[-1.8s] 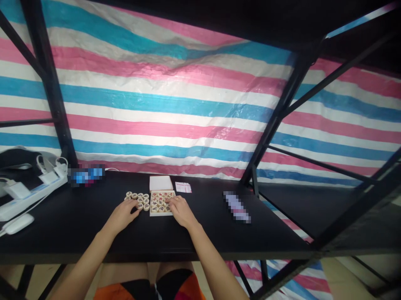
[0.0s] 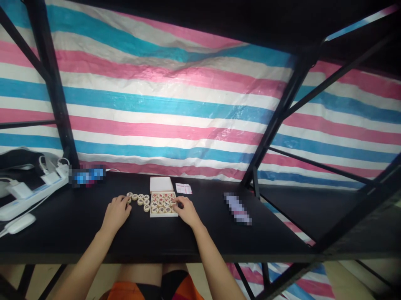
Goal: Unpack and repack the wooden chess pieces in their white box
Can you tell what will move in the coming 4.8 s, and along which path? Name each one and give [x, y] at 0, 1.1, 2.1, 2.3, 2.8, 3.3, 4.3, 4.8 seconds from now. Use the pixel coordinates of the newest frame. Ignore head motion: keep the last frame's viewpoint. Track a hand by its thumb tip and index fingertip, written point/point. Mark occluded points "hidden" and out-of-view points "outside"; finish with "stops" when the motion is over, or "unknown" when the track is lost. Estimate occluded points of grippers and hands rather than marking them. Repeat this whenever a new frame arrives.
round wooden chess piece: [128, 201] [155, 200] hidden hidden hidden hidden hidden hidden
round wooden chess piece: [130, 195] [130, 195] [129, 194] [130, 196] [147, 194] hidden hidden hidden
left hand: [127, 204]/[130, 199] [158, 199]/[158, 200] [132, 192]/[133, 192] [131, 196]/[130, 196] [149, 195]/[149, 195] [160, 197]/[161, 200] [138, 197]/[140, 198] [136, 196]/[138, 194]
right hand: [174, 205]/[172, 204] [177, 199]/[172, 204] [178, 198]/[170, 200] [178, 198]/[170, 201] [178, 197]/[172, 200] [177, 197]/[171, 201] [175, 193]/[170, 196] [178, 193]/[172, 195]

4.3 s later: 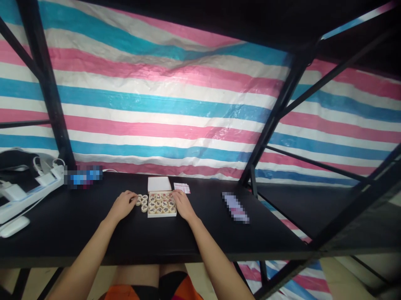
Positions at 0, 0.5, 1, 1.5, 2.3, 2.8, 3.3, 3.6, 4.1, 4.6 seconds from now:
round wooden chess piece: [133, 198] [133, 197] [156, 199] hidden hidden hidden hidden hidden hidden hidden
round wooden chess piece: [138, 203] [138, 203] hidden hidden hidden [138, 202] [138, 202] [137, 198] [159, 203] hidden
left hand: [137, 197]/[139, 197] [135, 196]/[137, 194] [157, 204]/[158, 202] [157, 199]/[159, 191] [146, 194]/[147, 198] [139, 203]/[142, 204] [138, 204]/[140, 206] [140, 197]/[141, 198] [159, 209]/[159, 210] [140, 205]/[136, 209]
right hand: [174, 193]/[168, 195] [177, 192]/[171, 195] [159, 209]/[154, 202] [165, 200]/[162, 199] [172, 196]/[164, 200] [180, 190]/[171, 192] [178, 190]/[171, 196] [176, 192]/[170, 199] [160, 203]/[157, 200] [174, 192]/[174, 195]

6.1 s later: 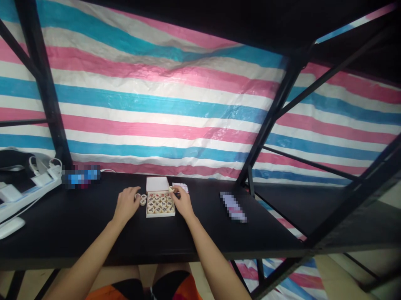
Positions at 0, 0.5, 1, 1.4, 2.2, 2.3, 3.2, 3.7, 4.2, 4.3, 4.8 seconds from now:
round wooden chess piece: [137, 197] [137, 198] [136, 198] [149, 196] hidden hidden hidden hidden hidden hidden hidden
round wooden chess piece: [143, 202] [143, 202] [143, 202] [143, 202] [143, 202] [143, 203] [156, 194] hidden hidden hidden hidden
round wooden chess piece: [143, 197] [143, 197] [143, 197] [143, 197] [143, 197] [143, 197] [144, 197] [144, 197] [155, 192] [160, 191] [162, 193]
left hand: [140, 197]/[143, 191] [136, 200]/[138, 197] [137, 199]/[139, 198] [150, 197]/[149, 197] [141, 199]/[144, 200] [141, 203]/[143, 204] [159, 194]/[159, 196] [142, 198]/[147, 196] [156, 192]/[156, 192] [163, 193]/[161, 192] [165, 194]/[164, 191]

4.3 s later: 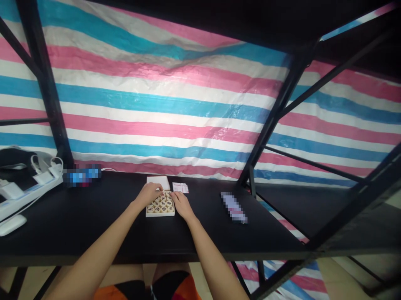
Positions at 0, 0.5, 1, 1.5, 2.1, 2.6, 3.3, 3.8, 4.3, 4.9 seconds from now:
folded paper chessboard: [180, 187] [180, 187] [179, 190] [181, 191] [182, 192] [167, 196] [165, 197] [166, 196] [166, 197] [167, 202]
left hand: [163, 192]/[161, 191] [165, 193]/[164, 190] [139, 192]/[146, 185] [141, 195]/[148, 191] [142, 192]/[147, 188] [156, 196]/[158, 191] [153, 193]/[158, 192] [155, 195]/[156, 192] [159, 202]/[161, 201] [158, 199]/[160, 197]
right hand: [173, 194]/[169, 196] [173, 194]/[169, 196] [182, 192]/[179, 190] [183, 194]/[186, 187] [186, 191]/[192, 179] [170, 194]/[177, 180] [174, 201]/[165, 192] [176, 203]/[166, 188] [179, 200]/[168, 189] [177, 191]/[174, 188]

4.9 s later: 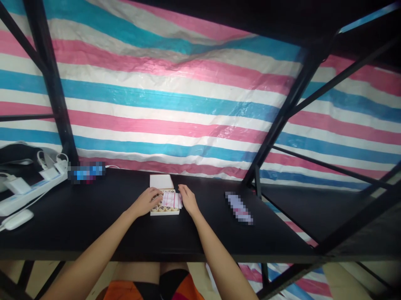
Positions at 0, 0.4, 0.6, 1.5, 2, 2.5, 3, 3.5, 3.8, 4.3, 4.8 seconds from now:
white chess box tray: [165, 203] [165, 203] [165, 203] [165, 203] [165, 203] [165, 203] hidden hidden hidden hidden [166, 194]
printed chess box lid: [161, 182] [161, 182] [161, 182] [173, 184] [164, 182] [165, 199] [164, 202] [164, 199] [165, 198] [166, 193] [166, 206]
left hand: [162, 197]/[164, 195] [161, 197]/[163, 192] [161, 201]/[163, 191] [155, 186]/[156, 183] [150, 180]/[151, 174] [156, 192]/[155, 194] [157, 198]/[159, 192] [156, 196]/[153, 193] [159, 198]/[158, 194] [160, 197]/[160, 187] [158, 197]/[159, 194]
right hand: [181, 189]/[178, 186] [177, 194]/[175, 186] [173, 192]/[172, 185] [177, 183]/[175, 181] [176, 185]/[174, 181] [173, 192]/[171, 189] [169, 201]/[171, 190] [176, 193]/[175, 195] [171, 196]/[176, 202] [170, 195]/[174, 190] [176, 198]/[176, 196]

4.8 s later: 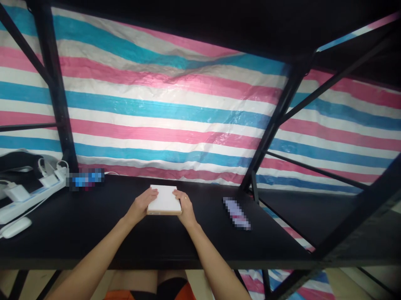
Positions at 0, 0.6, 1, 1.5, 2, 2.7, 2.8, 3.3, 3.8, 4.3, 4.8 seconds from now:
printed chess box lid: [164, 212] [165, 199] [167, 203] [165, 191] [167, 197] [162, 214] [164, 203] [166, 194] [166, 191] [167, 193] [168, 195]
left hand: [156, 203]/[158, 200] [157, 193]/[160, 194] [158, 198]/[165, 203] [161, 200]/[163, 201] [158, 198]/[160, 202] [159, 207]/[163, 208] [159, 201]/[162, 201] [154, 190]/[163, 194] [163, 192]/[162, 192] [162, 188]/[164, 192] [162, 191]/[163, 192]
right hand: [174, 204]/[175, 201] [176, 193]/[177, 198] [178, 193]/[175, 199] [168, 201]/[165, 201] [175, 196]/[173, 200] [173, 198]/[171, 197] [174, 196]/[171, 197] [177, 189]/[173, 192] [177, 185]/[171, 188] [172, 190]/[172, 191] [173, 191]/[175, 189]

